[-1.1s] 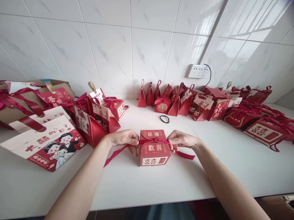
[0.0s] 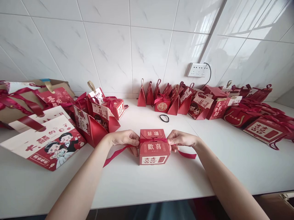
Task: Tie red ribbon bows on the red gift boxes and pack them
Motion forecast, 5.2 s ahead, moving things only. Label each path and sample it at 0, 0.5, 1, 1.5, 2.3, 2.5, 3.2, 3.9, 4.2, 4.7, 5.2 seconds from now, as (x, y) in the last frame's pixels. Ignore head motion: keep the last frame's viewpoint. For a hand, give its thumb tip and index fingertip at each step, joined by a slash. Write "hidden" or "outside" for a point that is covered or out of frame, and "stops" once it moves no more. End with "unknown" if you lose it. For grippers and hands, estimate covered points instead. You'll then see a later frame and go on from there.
red gift box with ribbon bow: (154, 147) (154, 146) (154, 147) (154, 147) (157, 149) (157, 151) (155, 148) (156, 152) (156, 153) (154, 153) (156, 152)
left hand: (140, 145)/(139, 149) (140, 144)/(136, 147) (139, 140)/(134, 145) (149, 135)/(143, 139) (148, 133)/(146, 138) (157, 130)/(158, 137) (152, 130)/(151, 131) (156, 131)/(156, 139) (161, 135)/(160, 140) (154, 129)/(155, 139) (149, 128)/(147, 138)
right hand: (167, 143)/(170, 151) (169, 142)/(169, 147) (169, 135)/(169, 145) (158, 130)/(155, 137) (157, 130)/(154, 130) (155, 132)/(152, 134) (154, 131)/(154, 134) (156, 131)/(156, 133) (156, 132)/(158, 134) (155, 139)/(157, 139) (162, 133)/(160, 137)

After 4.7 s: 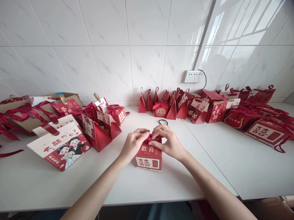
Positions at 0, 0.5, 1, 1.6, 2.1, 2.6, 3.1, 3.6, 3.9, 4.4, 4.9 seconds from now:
red gift box with ribbon bow: (149, 154) (150, 152) (150, 152) (152, 154) (148, 177) (149, 187) (150, 185) (137, 193) (137, 194) (134, 194) (138, 194)
left hand: (148, 132)/(150, 141) (144, 131)/(143, 140) (138, 141)/(138, 147) (141, 142)/(135, 151) (132, 166)/(126, 180) (130, 177)/(124, 193) (135, 183)/(130, 170) (103, 176)/(104, 165) (126, 205)/(124, 190) (116, 200)/(129, 195) (138, 177)/(139, 181)
right hand: (149, 141)/(152, 141) (156, 136)/(155, 140) (163, 140)/(162, 147) (156, 141)/(165, 152) (165, 166)/(171, 177) (169, 175)/(168, 185) (182, 172)/(170, 166) (171, 200)/(169, 215) (163, 202)/(167, 181) outside/(125, 213) (145, 219)/(129, 219)

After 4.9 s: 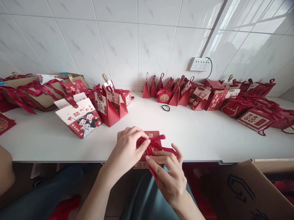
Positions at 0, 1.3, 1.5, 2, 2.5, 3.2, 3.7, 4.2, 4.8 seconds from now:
left hand: (148, 139)/(148, 143) (148, 140)/(147, 143) (148, 140)/(148, 143) (150, 139)/(148, 142) (149, 135)/(147, 133) (142, 134)/(140, 132) (137, 135)/(131, 147) (135, 136)/(128, 149) (137, 138)/(128, 151)
right hand: (154, 161)/(145, 159) (144, 185)/(142, 177) (177, 142)/(174, 152) (161, 158)/(172, 172) (167, 136)/(171, 149) (151, 127)/(161, 138) (162, 138)/(166, 149) (164, 138)/(168, 149) (161, 134)/(167, 148)

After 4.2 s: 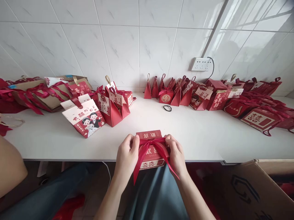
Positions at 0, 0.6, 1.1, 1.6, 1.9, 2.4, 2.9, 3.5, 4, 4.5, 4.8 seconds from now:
red gift box with ribbon bow: (151, 150) (150, 150) (152, 150) (152, 150) (153, 150) (154, 150) (154, 150) (154, 150) (164, 147) (175, 154) (180, 156)
left hand: (137, 135)/(131, 148) (139, 137)/(131, 150) (141, 137)/(134, 150) (146, 145)/(137, 150) (145, 153)/(139, 154) (144, 146)/(141, 135) (144, 147)/(143, 136) (129, 152)/(130, 151) (152, 147)/(149, 145) (177, 168)/(183, 174) (181, 175)/(189, 178)
right hand: (166, 138)/(170, 148) (163, 134)/(169, 147) (166, 134)/(168, 146) (160, 144)/(161, 128) (162, 145)/(162, 128) (171, 163)/(170, 166) (179, 171)/(178, 176) (161, 162)/(168, 129) (167, 162)/(184, 132) (173, 169)/(212, 141) (177, 172)/(223, 146)

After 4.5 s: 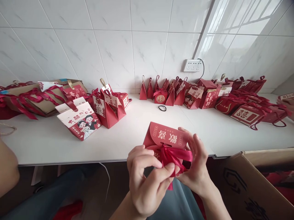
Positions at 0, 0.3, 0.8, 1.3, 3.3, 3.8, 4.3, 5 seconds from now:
red gift box with ribbon bow: (165, 149) (169, 150) (171, 153) (177, 157) (283, 217) outside (246, 178) hidden
left hand: (166, 161)/(171, 165) (170, 167)/(175, 168) (174, 174)/(178, 175) (153, 135)/(151, 142) (217, 195)/(214, 201) (217, 198)/(213, 203) (207, 198)/(208, 205) (224, 177)/(219, 179)
right hand: (165, 164)/(196, 134) (168, 166)/(204, 138) (171, 168)/(205, 139) (182, 175)/(199, 141) outside outside (246, 176)/(248, 176) (221, 160)/(210, 150)

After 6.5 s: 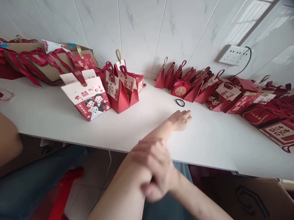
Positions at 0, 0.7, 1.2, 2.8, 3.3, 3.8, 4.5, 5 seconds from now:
red gift box with bow and cord handle: (281, 132) (281, 132) (281, 132) hidden hidden (214, 91) (165, 103) (168, 107)
left hand: (186, 121)/(189, 120) (180, 116)/(183, 116) (180, 116)/(183, 117) (180, 120)/(183, 121) (180, 121)/(182, 122) (174, 106)/(175, 108) (166, 97)/(164, 90) (170, 106)/(168, 92)
right hand: (144, 185)/(131, 157) (137, 172)/(131, 153) (167, 149)/(158, 134) unknown

